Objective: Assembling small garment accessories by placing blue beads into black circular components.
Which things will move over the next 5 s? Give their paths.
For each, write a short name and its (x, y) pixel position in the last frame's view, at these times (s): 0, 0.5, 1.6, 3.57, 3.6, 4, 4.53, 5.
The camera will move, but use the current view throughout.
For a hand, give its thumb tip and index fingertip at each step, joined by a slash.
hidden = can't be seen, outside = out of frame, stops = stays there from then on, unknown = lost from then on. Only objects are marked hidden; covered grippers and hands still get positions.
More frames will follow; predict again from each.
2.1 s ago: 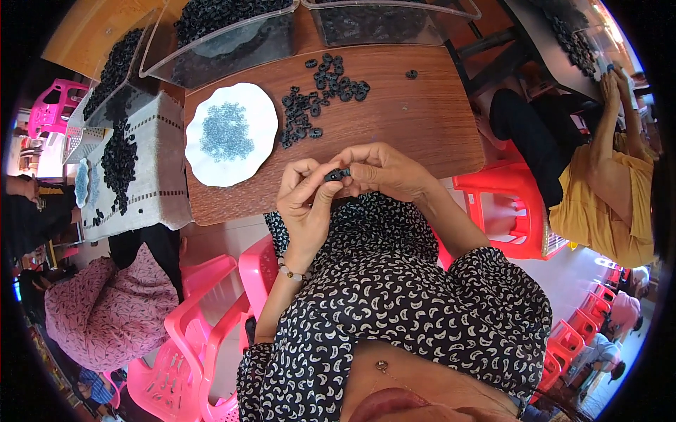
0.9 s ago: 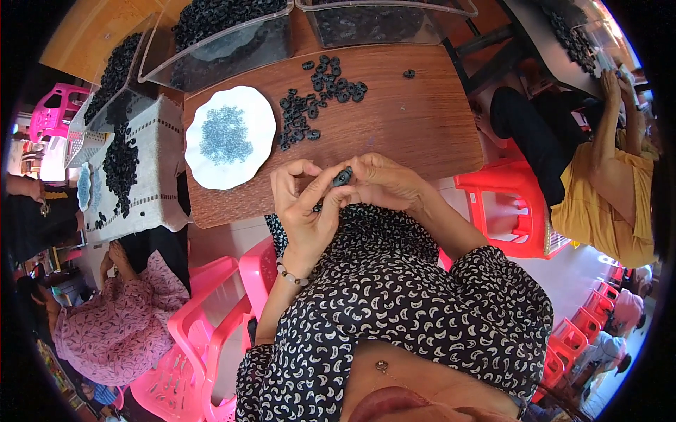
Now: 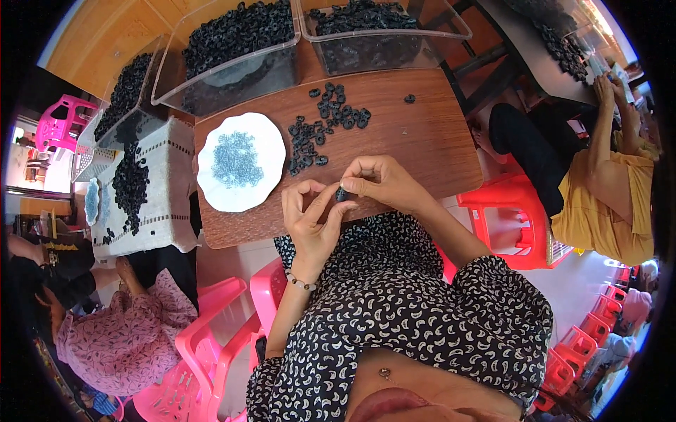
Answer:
black oval component: hidden hidden (353, 130) (300, 188) (300, 189) (304, 187) stops
left hand: (349, 205)/(337, 184) (330, 186)/(328, 185) (329, 187)/(328, 185) (304, 193)/(300, 179) (304, 193)/(300, 179) (309, 191)/(304, 179) unknown
right hand: (345, 184)/(344, 187) (373, 11)/(379, 6) (361, 131)/(360, 125) (262, 134)/(256, 126) (261, 134)/(254, 125) (236, 158)/(224, 141) (252, 156)/(248, 149) (258, 171)/(255, 162)

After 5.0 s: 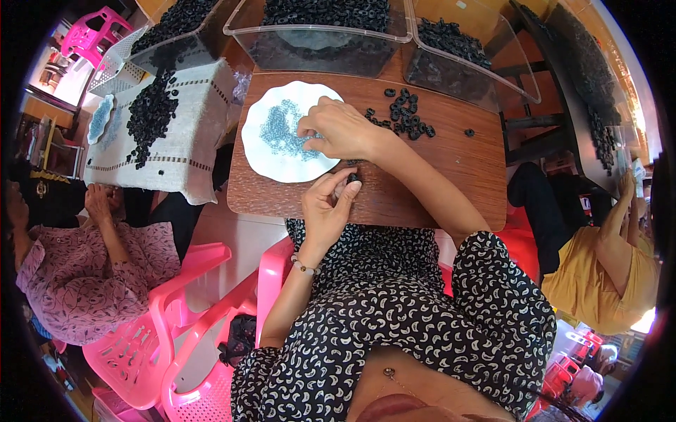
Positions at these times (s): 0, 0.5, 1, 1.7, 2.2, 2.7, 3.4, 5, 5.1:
black oval component: (353, 178) (353, 178) (349, 177) (372, 187) (380, 195) (365, 184) (371, 185) (394, 197) (395, 196)
small black insert: hidden hidden hidden hidden hidden hidden (396, 175) (397, 196) (399, 195)
left hand: (358, 183)/(355, 169) (359, 184)/(355, 171) (354, 185)/(352, 166) (371, 195)/(372, 178) (382, 201)/(383, 186) (368, 190)/(367, 174) (373, 192)/(373, 176) (393, 202)/(398, 189) (394, 201)/(398, 187)
right hand: (309, 146)/(307, 136) (307, 132)/(308, 127) (345, 140)/(345, 139) (385, 185)/(387, 183) (393, 190)/(396, 187) (372, 152)/(369, 148) (396, 182)/(396, 172) (404, 199)/(406, 199) (406, 198)/(403, 192)

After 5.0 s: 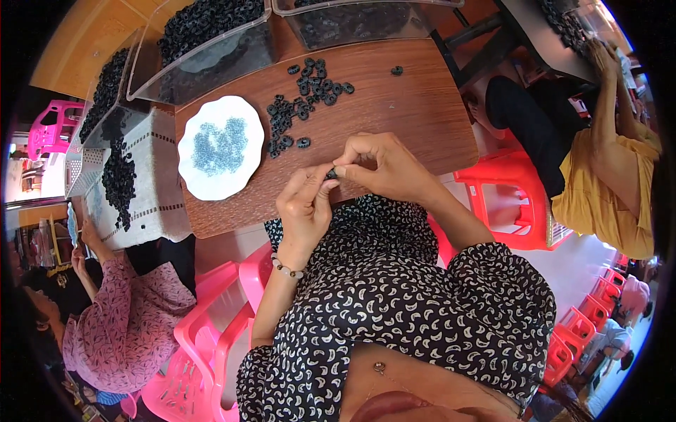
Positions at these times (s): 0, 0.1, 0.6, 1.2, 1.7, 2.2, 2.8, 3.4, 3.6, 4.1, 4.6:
black oval component: (332, 174) (332, 172) (339, 173) (340, 173) (332, 164) (332, 147) hidden hidden hidden hidden hidden
black oval component: (349, 89) (349, 89) (349, 89) (349, 89) (349, 89) (349, 89) (349, 89) (350, 89) (341, 104) (319, 167) (308, 171)
left hand: (334, 179)/(333, 164) (334, 178)/(331, 162) (343, 181)/(340, 160) (339, 179)/(341, 161) (340, 175)/(330, 157) (327, 165)/(319, 149) (317, 160)/(319, 154) (320, 163)/(321, 157) (318, 162)/(320, 157) (317, 170)/(312, 155) (309, 174)/(313, 163)
right hand: (342, 172)/(347, 170) (343, 171)/(339, 165) (353, 157)/(322, 179) (349, 161)/(323, 175) (342, 145)/(329, 168) (335, 141)/(339, 145) (351, 23)/(354, 17) (351, 99)/(356, 86) (348, 109)/(342, 101) (329, 171)/(319, 149) (321, 138)/(320, 132)

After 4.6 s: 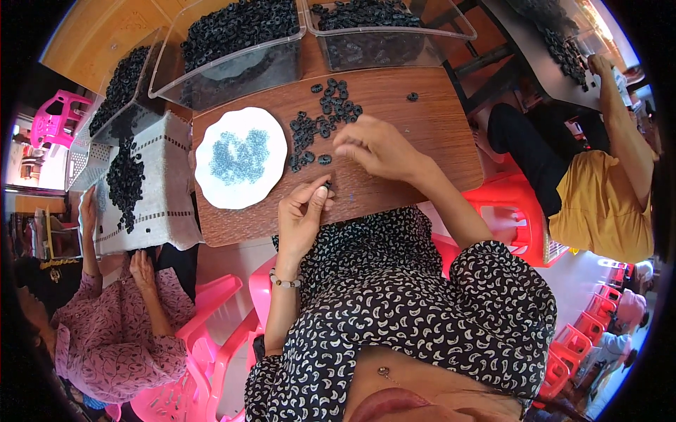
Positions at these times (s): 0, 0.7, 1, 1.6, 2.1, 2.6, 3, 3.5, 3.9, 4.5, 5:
black oval component: (326, 187) (307, 182) (310, 183) (313, 183) (315, 182) (315, 182) (312, 182) (282, 175) (295, 172) (304, 167) (315, 167)
left hand: (327, 189)/(330, 179) (309, 185)/(306, 176) (316, 187)/(308, 175) unknown
right hand: (341, 156)/(340, 150) (280, 136)/(279, 132) (276, 139)/(278, 132) (272, 135)/(275, 131) (270, 133)/(270, 131) (274, 150)/(276, 147) (274, 148)/(277, 142) (265, 146)/(272, 147) (284, 160)/(293, 162) (308, 154)/(311, 154) (321, 151)/(322, 152)

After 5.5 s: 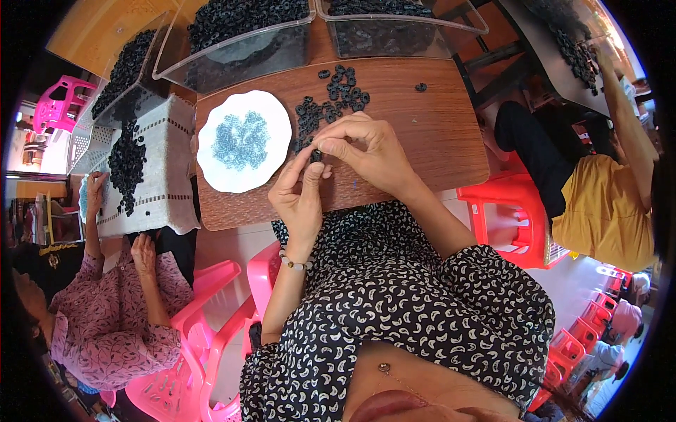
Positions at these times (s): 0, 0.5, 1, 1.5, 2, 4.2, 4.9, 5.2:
black oval component: (316, 156) (328, 165) (339, 173) (333, 170) (334, 170) (349, 161) (355, 164) (355, 171)
small black insert: hidden hidden hidden hidden (345, 140) hidden (359, 163) (360, 170)
left hand: (318, 162)/(312, 144) (339, 184)/(345, 169) (344, 181)/(344, 163) (340, 177)/(337, 162) (338, 176)/(336, 160) (349, 166)/(349, 150) (356, 171)/(354, 154) (355, 177)/(356, 162)
right hand: (323, 149)/(318, 142) (342, 179)/(339, 170) (347, 113)/(343, 109) (340, 119)/(336, 112) (350, 140)/(347, 135) (364, 161)/(360, 155) (369, 162)/(368, 159) (368, 171)/(373, 168)

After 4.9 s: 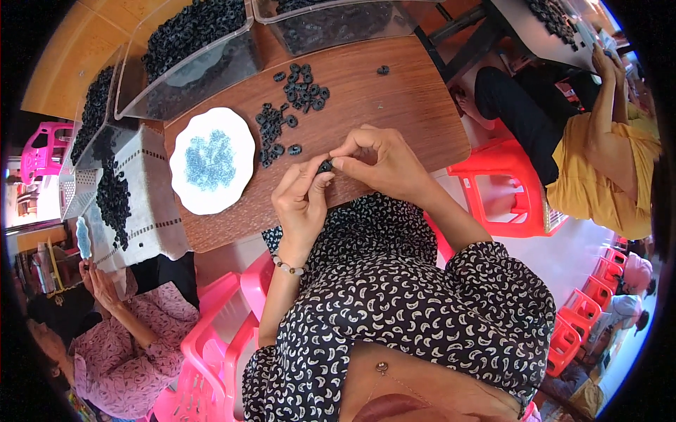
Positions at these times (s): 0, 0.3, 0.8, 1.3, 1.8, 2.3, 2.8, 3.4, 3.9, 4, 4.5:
black oval component: (325, 166) (327, 173) (333, 174) (337, 179) (335, 182) (329, 172) (328, 158) hidden hidden hidden hidden
black oval component: (318, 104) (318, 104) (318, 104) (318, 104) (318, 104) (318, 104) (318, 104) (318, 104) (319, 107) (320, 110) (313, 172)
left hand: (328, 172)/(324, 155) (329, 178)/(327, 163) (336, 182)/(334, 166) (339, 184)/(337, 167) (335, 188)/(336, 169) (337, 184)/(326, 166) (327, 177)/(322, 167) (316, 172)/(317, 173) (320, 172)/(317, 173) (318, 172)/(316, 172) (314, 177)/(310, 165)
right hand: (338, 162)/(339, 158) (340, 171)/(344, 167) (344, 172)/(338, 169) (346, 159)/(328, 189) (343, 167)/(320, 188) (339, 157)/(328, 170) (324, 169)/(331, 158) (315, 21)/(323, 10) (325, 111)/(325, 99) (326, 115)/(328, 105) (324, 179)/(315, 165)

